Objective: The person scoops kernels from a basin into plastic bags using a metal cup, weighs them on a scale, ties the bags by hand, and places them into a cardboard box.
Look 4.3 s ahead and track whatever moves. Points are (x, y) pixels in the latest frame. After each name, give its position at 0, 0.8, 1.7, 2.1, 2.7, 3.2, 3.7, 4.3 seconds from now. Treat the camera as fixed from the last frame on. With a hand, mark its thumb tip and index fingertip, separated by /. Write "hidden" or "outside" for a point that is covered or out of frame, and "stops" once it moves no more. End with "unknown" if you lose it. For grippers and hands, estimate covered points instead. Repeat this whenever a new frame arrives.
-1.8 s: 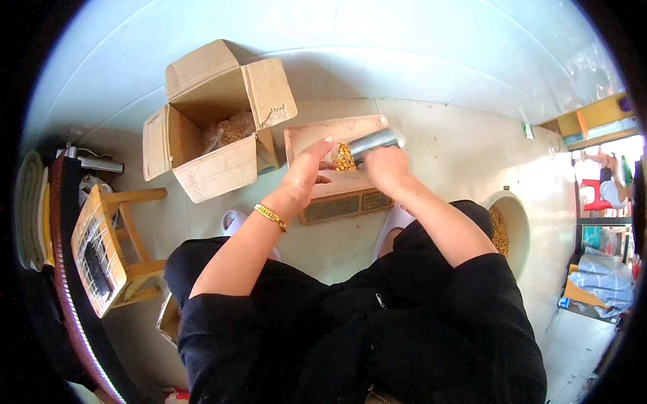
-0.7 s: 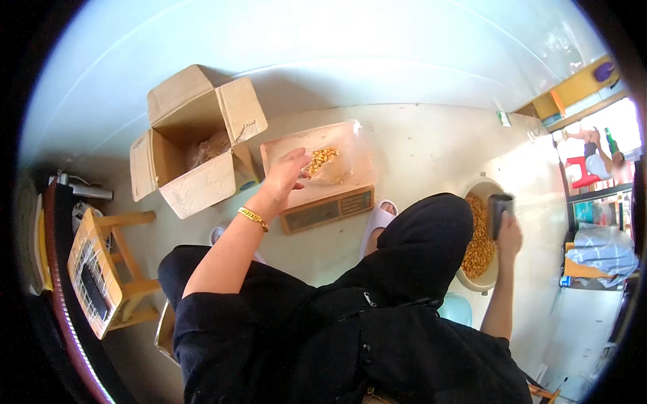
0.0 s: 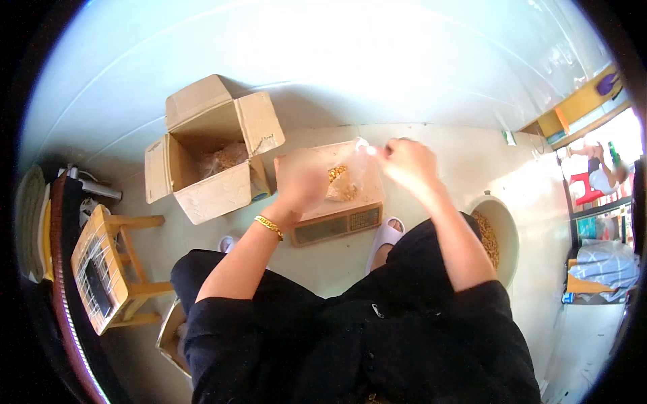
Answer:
clear plastic bag: (342, 179) (332, 178) (342, 184) (339, 177) (333, 184) (333, 186) (335, 186) (328, 187)
left hand: (327, 178)/(324, 173) (313, 148)/(314, 146) (300, 175)/(307, 170) (324, 164)/(331, 162) (327, 182)/(328, 178) (324, 179)/(323, 176) (332, 186)/(333, 184) (328, 179)/(331, 180)
right hand: (376, 153)/(390, 156) (379, 145)/(381, 144) (366, 153)/(366, 152) (335, 186)/(329, 166) (328, 179)/(327, 190) (342, 166)/(337, 176) (336, 180)/(336, 178) (339, 183)/(338, 174)

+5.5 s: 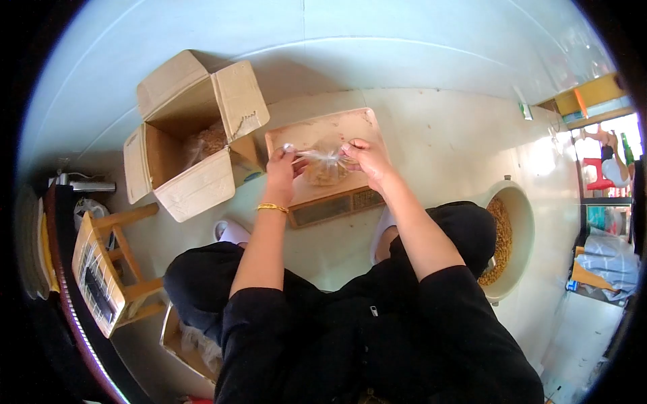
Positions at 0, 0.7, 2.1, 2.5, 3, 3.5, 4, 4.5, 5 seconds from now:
clear plastic bag: (325, 167) (328, 168) (332, 165) (332, 168) (330, 167) (327, 164) (320, 164) (173, 129) (207, 144)
left hand: (291, 148)/(295, 149) (315, 156)/(323, 144) (328, 165)/(326, 160) (328, 171)/(328, 166) (310, 173)/(310, 165) (327, 176)/(329, 158) (296, 149)/(290, 134) (159, 125)/(163, 112) (194, 145)/(200, 138)
right hand: (344, 146)/(343, 152) (328, 163)/(324, 163) (338, 161)/(337, 165) (342, 167)/(340, 160) (343, 169)/(342, 159) (339, 161)/(332, 151) (392, 151)/(388, 149) (377, 156)/(369, 150) (363, 153)/(355, 149)

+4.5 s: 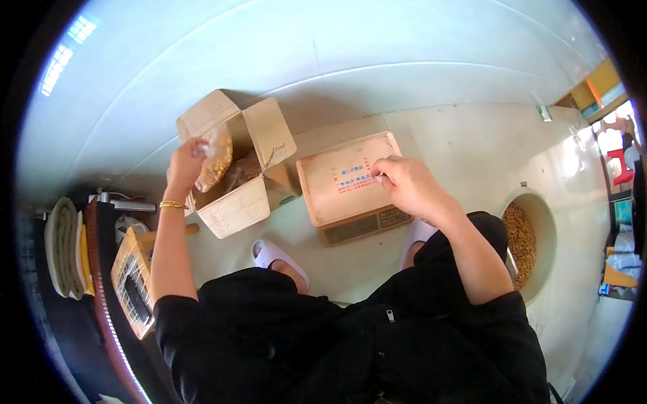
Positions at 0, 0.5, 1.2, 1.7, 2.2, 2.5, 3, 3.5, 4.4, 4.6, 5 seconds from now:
clear plastic bag: (213, 160) (243, 171) stops
clear plastic bag: hidden hidden hidden hidden hidden hidden hidden hidden (229, 351) (203, 342) (198, 349)
left hand: (201, 155)/(204, 145) (232, 173)/(237, 166) (277, 219)/(283, 195) (327, 246)/(330, 233) (150, 262)/(147, 252) (240, 353)/(238, 350) (247, 339)/(242, 329) (239, 336)/(231, 328) (219, 354)/(218, 354) (187, 360)/(189, 360) (176, 348)/(176, 351)
right hand: (384, 176)/(378, 172) (374, 175)/(368, 172) (379, 185)/(375, 179) (476, 161)/(471, 149) (501, 266)/(501, 258) (485, 265)/(490, 257) stops

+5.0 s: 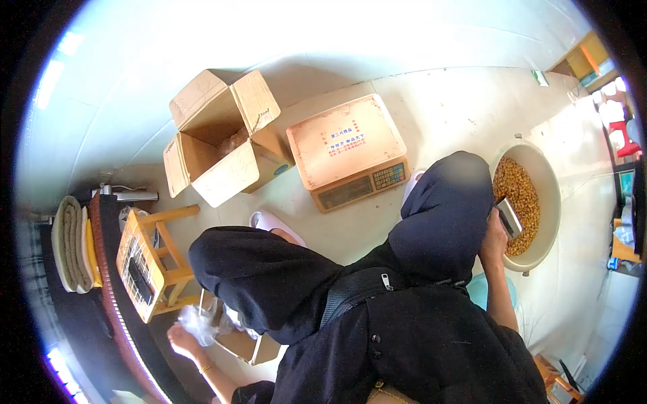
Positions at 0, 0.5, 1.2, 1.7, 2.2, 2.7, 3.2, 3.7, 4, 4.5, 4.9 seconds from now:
clear plastic bag: (198, 323) (243, 182) (335, 100) (312, 117) (320, 121) (335, 142) (320, 144) (315, 126) (327, 146) (332, 121) (335, 124)
left hand: (177, 323)/(177, 327) (195, 174)/(217, 159) (331, 174)/(304, 122) (269, 132)/(274, 133) (272, 133)/(279, 129) (306, 192)/(301, 195) (310, 157)/(321, 148) (301, 149)/(289, 112) (304, 141)/(288, 101) (307, 147)/(295, 109) (306, 151)/(295, 110)
right hand: (486, 221)/(490, 211) (495, 165)/(495, 143) (348, 118)/(343, 123) (359, 113)/(361, 116) (384, 126)/(376, 117) (399, 151)/(396, 150) (385, 154)/(382, 152) (352, 122)/(338, 111) (347, 183)/(362, 183) (370, 105)/(361, 95) (522, 187)/(525, 189)

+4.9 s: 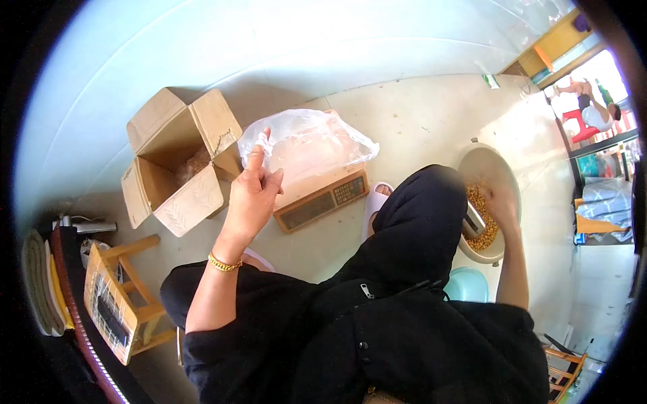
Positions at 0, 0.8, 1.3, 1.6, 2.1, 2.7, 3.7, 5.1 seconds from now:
metal cup with handle: (473, 220) (482, 201) (475, 194) (473, 203) (466, 203) (513, 171) (303, 161) (322, 116)
clear plastic bag: (307, 144) (304, 143) (304, 143) (308, 143) (308, 134) (308, 140) (282, 163) (300, 155)
left hand: (279, 173)/(265, 130) (282, 172)/(269, 133) (288, 172)/(277, 134) (290, 172)/(279, 132) (291, 173)/(279, 134) (290, 170)/(284, 135) (276, 170)/(273, 147) (275, 160)/(282, 156)
right hand: (485, 187)/(487, 189) (475, 206)/(484, 211) (458, 207)/(465, 210) (461, 215)/(463, 217) (473, 208)/(468, 219) (517, 192)/(510, 202) (309, 154)/(323, 158) (358, 99)/(359, 114)

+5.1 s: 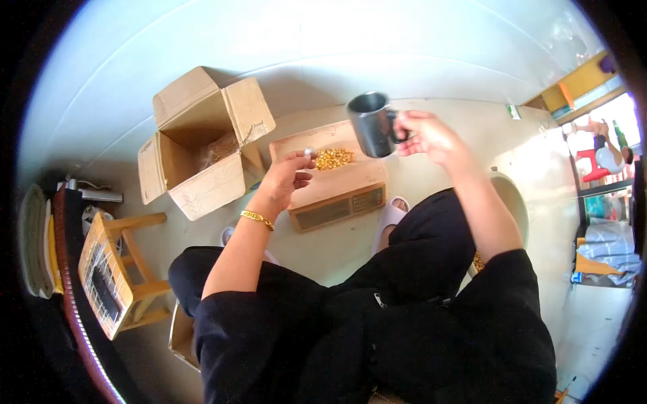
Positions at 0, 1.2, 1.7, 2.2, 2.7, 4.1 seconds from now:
metal cup with handle: (372, 125) (489, 233) (523, 170) (320, 137) (354, 152) (346, 136)
clear plastic bag: (333, 159) (338, 157) (344, 160) (314, 170) (318, 168) (320, 164)
left hand: (308, 159)/(315, 157) (309, 161)/(316, 159) (312, 158)/(317, 157) (292, 149)/(300, 154) (305, 152)/(302, 146) (305, 164)/(297, 155)
right hand: (400, 114)/(398, 129) (501, 237)/(496, 242) (544, 185)/(538, 194) (350, 133)/(347, 149) (347, 162)/(352, 162) (346, 164)/(349, 163)

